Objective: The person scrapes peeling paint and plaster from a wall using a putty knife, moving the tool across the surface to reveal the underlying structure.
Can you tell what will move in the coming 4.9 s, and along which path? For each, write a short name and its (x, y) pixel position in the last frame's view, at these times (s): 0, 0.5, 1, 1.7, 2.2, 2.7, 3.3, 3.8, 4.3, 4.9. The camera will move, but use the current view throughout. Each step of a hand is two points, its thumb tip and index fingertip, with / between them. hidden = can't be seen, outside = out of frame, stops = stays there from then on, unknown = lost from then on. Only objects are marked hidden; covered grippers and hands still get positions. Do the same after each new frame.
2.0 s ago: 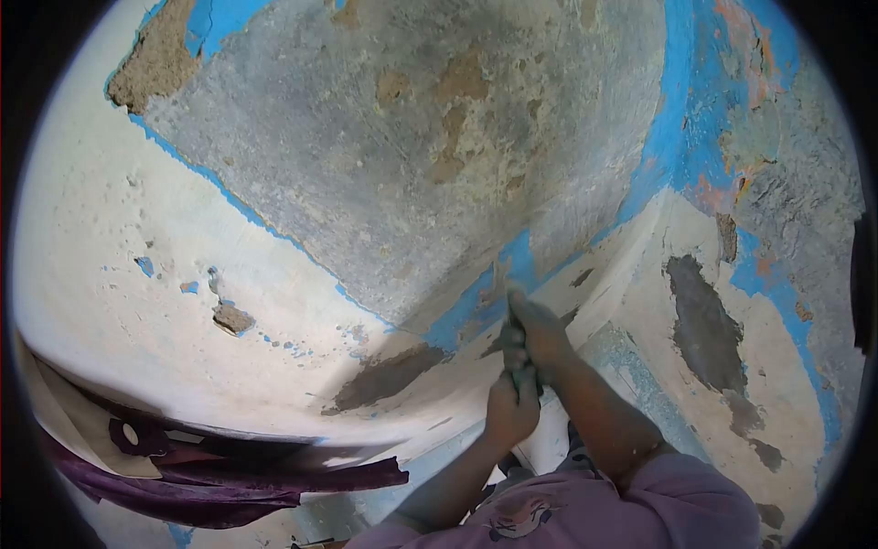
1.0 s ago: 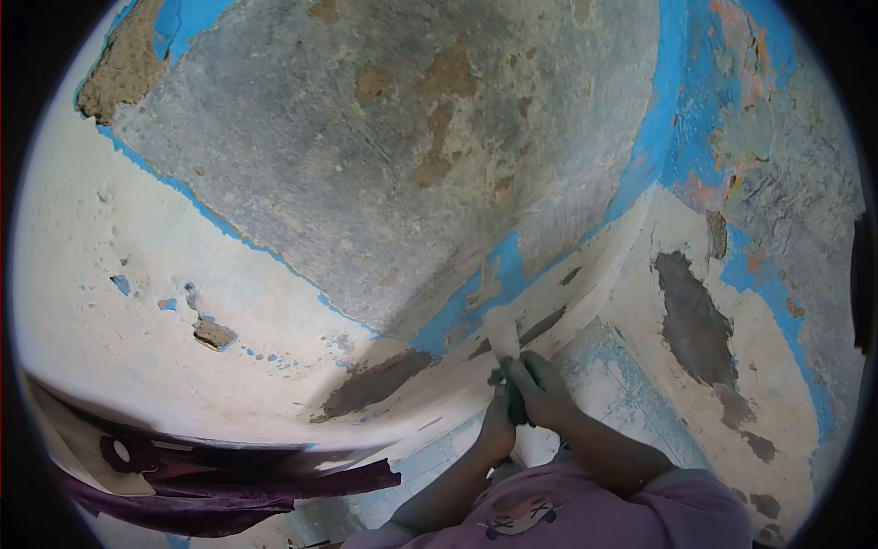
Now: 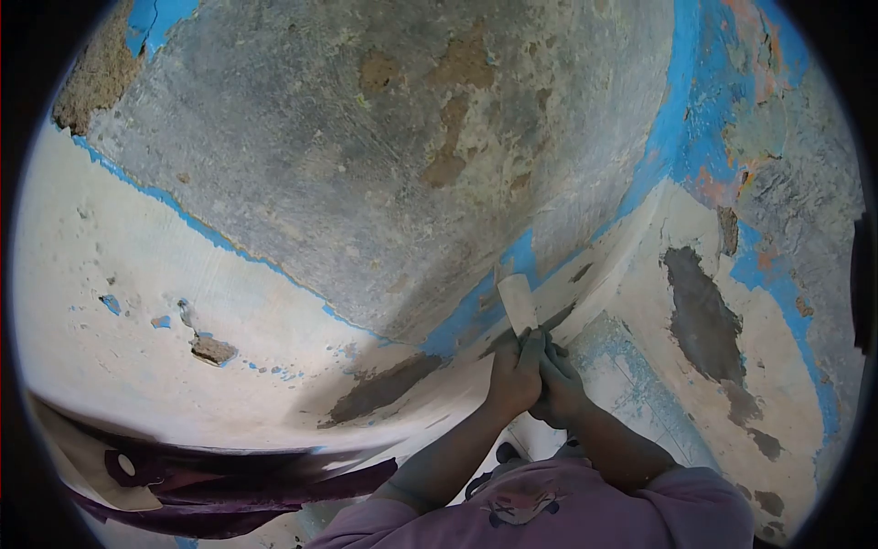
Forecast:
metal putty knife: (525, 321) (520, 302) (525, 297) (545, 371) (514, 356) (520, 321) (518, 317) (508, 331) (519, 330) (525, 328)
left hand: (536, 326)/(550, 337) (536, 315)/(551, 329) (539, 309)/(555, 320) (567, 385)/(570, 374) (524, 361)/(538, 369) (534, 341)/(541, 348) (540, 338)/(545, 346) (536, 340)/(536, 357) (544, 348)/(548, 355) (548, 341)/(548, 355)
right hand: (519, 380)/(527, 334) (531, 349)/(515, 333) (546, 329)/(525, 329) (572, 395)/(557, 413) (530, 379)/(513, 387) (535, 358)/(519, 356) (527, 359)/(511, 360) (516, 369)/(512, 359) (536, 366)/(526, 371) (543, 364)/(533, 357)

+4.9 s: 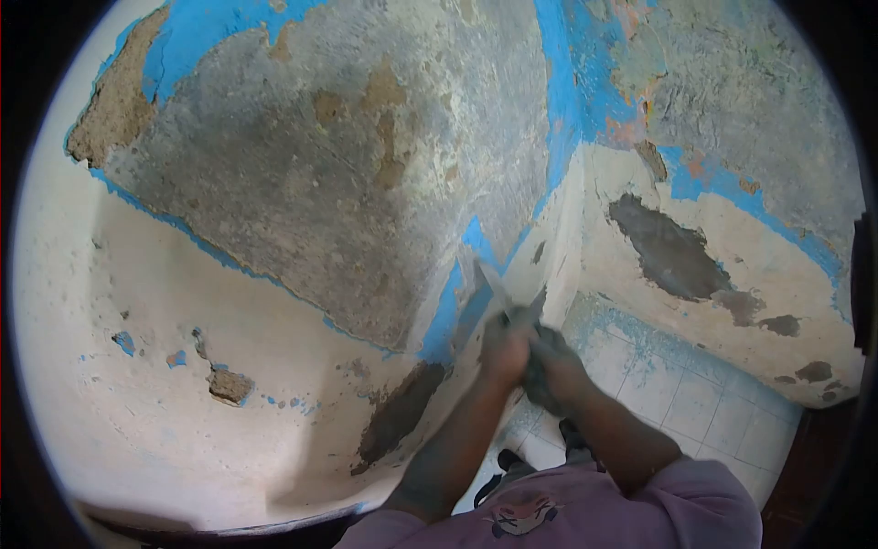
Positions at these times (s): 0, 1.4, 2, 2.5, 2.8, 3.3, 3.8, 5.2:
metal putty knife: (503, 303) (498, 289) (500, 292) (500, 292) (501, 287) (497, 278) (499, 279) (505, 293)
left hand: (529, 306)/(534, 320) (522, 291)/(525, 305) (526, 292)/(530, 306) (534, 289)/(539, 301) (535, 288)/(540, 299) (530, 285)/(530, 296) (527, 283)/(527, 295) (531, 288)/(534, 301)
right hand: (532, 324)/(522, 325) (519, 322)/(511, 327) (523, 328)/(518, 314) (526, 320)/(518, 311) (527, 319)/(519, 312) (522, 318)/(518, 316) (519, 319)/(524, 293) (526, 318)/(522, 294)

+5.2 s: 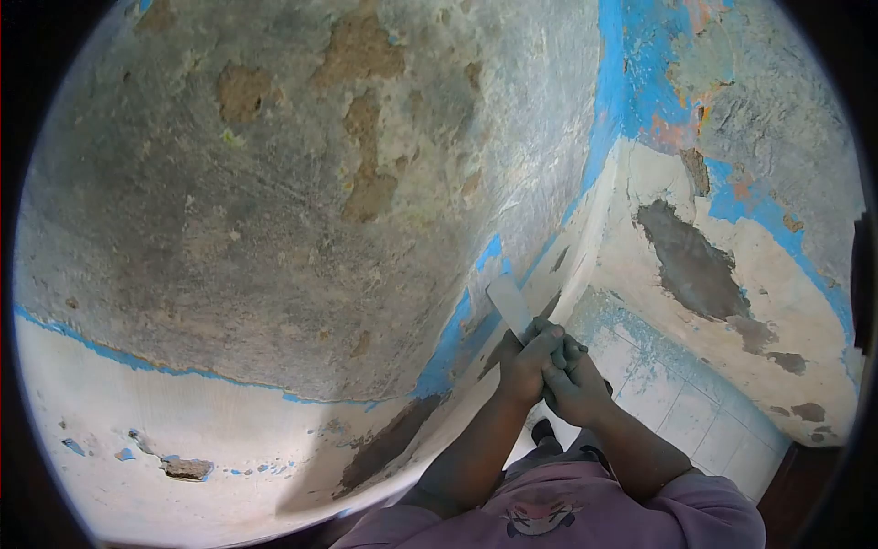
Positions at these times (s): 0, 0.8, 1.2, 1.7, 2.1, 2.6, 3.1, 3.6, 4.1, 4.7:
metal putty knife: (521, 324) (526, 302) (526, 294) (529, 300) (527, 277) (521, 307) (520, 307) (509, 301) (509, 321) (508, 319)
left hand: (554, 325)/(555, 341) (564, 308)/(561, 331) (563, 293)/(561, 315) (568, 305)/(566, 323) (563, 289)/(561, 304) (565, 312)/(557, 335) (561, 318)/(560, 339) (547, 316)/(542, 330) (545, 330)/(542, 349) (545, 332)/(543, 349)
right hand: (542, 356)/(541, 324) (558, 349)/(550, 334) (553, 341)/(552, 324) (556, 344)/(558, 312) (555, 329)/(555, 293) (557, 352)/(553, 321) (554, 358)/(550, 347) (540, 356)/(536, 333) (542, 357)/(543, 331) (535, 363)/(535, 331)

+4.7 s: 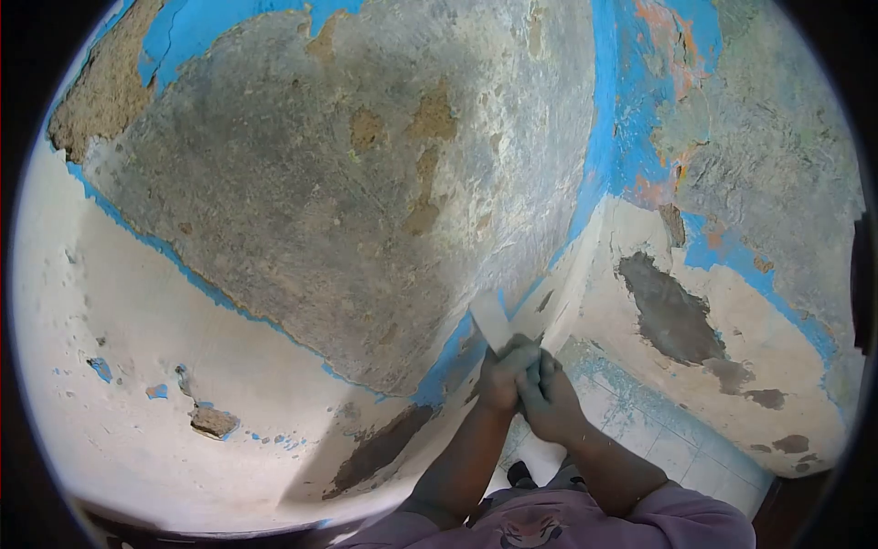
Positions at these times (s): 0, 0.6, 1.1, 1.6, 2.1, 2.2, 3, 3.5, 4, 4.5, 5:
metal putty knife: (499, 338) (507, 319) (514, 320) (519, 318) (524, 314) (526, 307) (503, 394) (499, 369) (500, 369) (508, 343) (511, 356)
left hand: (530, 349)/(528, 364) (532, 331)/(533, 345) (542, 327)/(540, 346) (548, 328)/(550, 340) (541, 319)/(547, 327) (539, 309)/(548, 322) (502, 400)/(522, 393) (490, 387)/(512, 381) (489, 379)/(517, 376) (495, 369)/(519, 368) (506, 368)/(537, 365)
right hand: (521, 375)/(522, 351) (526, 357)/(523, 346) (532, 352)/(527, 344) (539, 353)/(534, 348) (534, 343)/(528, 356) (536, 334)/(525, 348) (518, 415)/(514, 399) (508, 393)/(502, 381) (507, 393)/(502, 382) (515, 368)/(512, 358) (524, 384)/(520, 378)

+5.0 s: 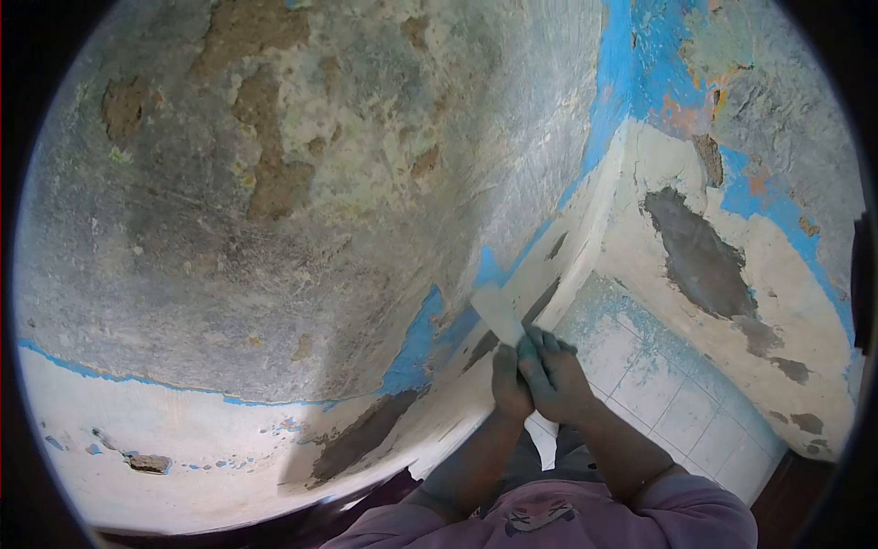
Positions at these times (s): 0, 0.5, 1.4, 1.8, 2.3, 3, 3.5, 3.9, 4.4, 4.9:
metal putty knife: (509, 328) (521, 348) (514, 342) (502, 325) (508, 342) (497, 337) (489, 337) (488, 331) (491, 332) (509, 298)
left hand: (500, 347)/(541, 341) (506, 362)/(548, 362) (501, 355)/(532, 352) (493, 352)/(528, 351) (491, 353)/(530, 349) (481, 354)/(525, 354) (478, 347)/(517, 351) (471, 346)/(511, 354) (478, 345)/(512, 355) (498, 314)/(531, 326)
right hand: (525, 363)/(522, 352) (536, 379)/(534, 367) (526, 374)/(523, 363) (519, 365)/(517, 359) (521, 373)/(520, 355) (510, 375)/(510, 371) (505, 369)/(499, 361) (500, 374)/(495, 378) (505, 371)/(504, 359) (517, 345)/(514, 342)

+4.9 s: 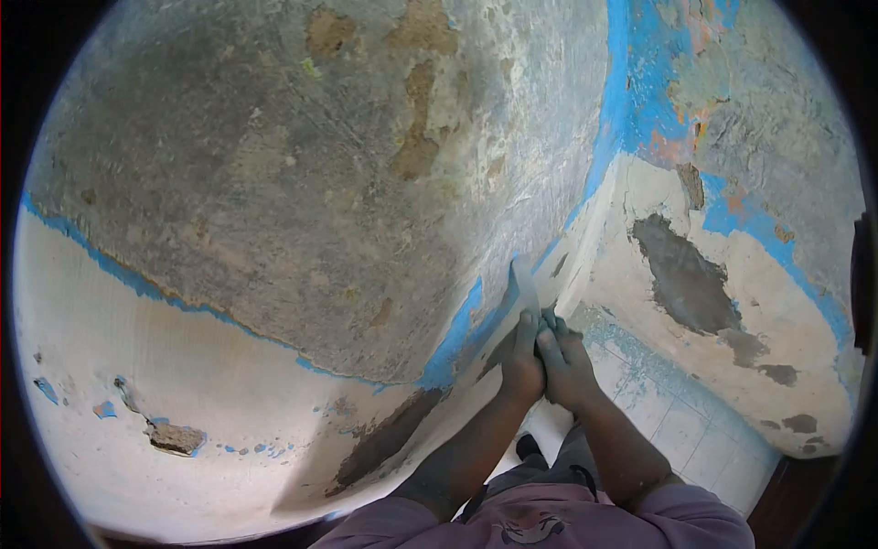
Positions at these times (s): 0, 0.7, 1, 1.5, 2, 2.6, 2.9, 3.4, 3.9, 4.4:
metal putty knife: (530, 301) (530, 308) (534, 331) (539, 341) (529, 325) (555, 363) (553, 345) (535, 318) stops
left hand: (520, 315)/(548, 327) (519, 318)/(551, 323) (519, 339)/(559, 343) (524, 350)/(565, 351) (519, 336)/(552, 340) (565, 360)/(565, 357) (561, 349)/(583, 345) (539, 314)/(559, 326) (544, 316)/(562, 327) (536, 310)/(558, 325)
right hand: (540, 339)/(533, 340) (536, 339)/(531, 335) (545, 356)/(543, 357) (546, 366)/(544, 361) (540, 353)/(536, 348) (585, 382)/(575, 387) (584, 363)/(567, 356) (567, 337)/(553, 333) (563, 340)/(553, 339) (555, 335)/(545, 331)

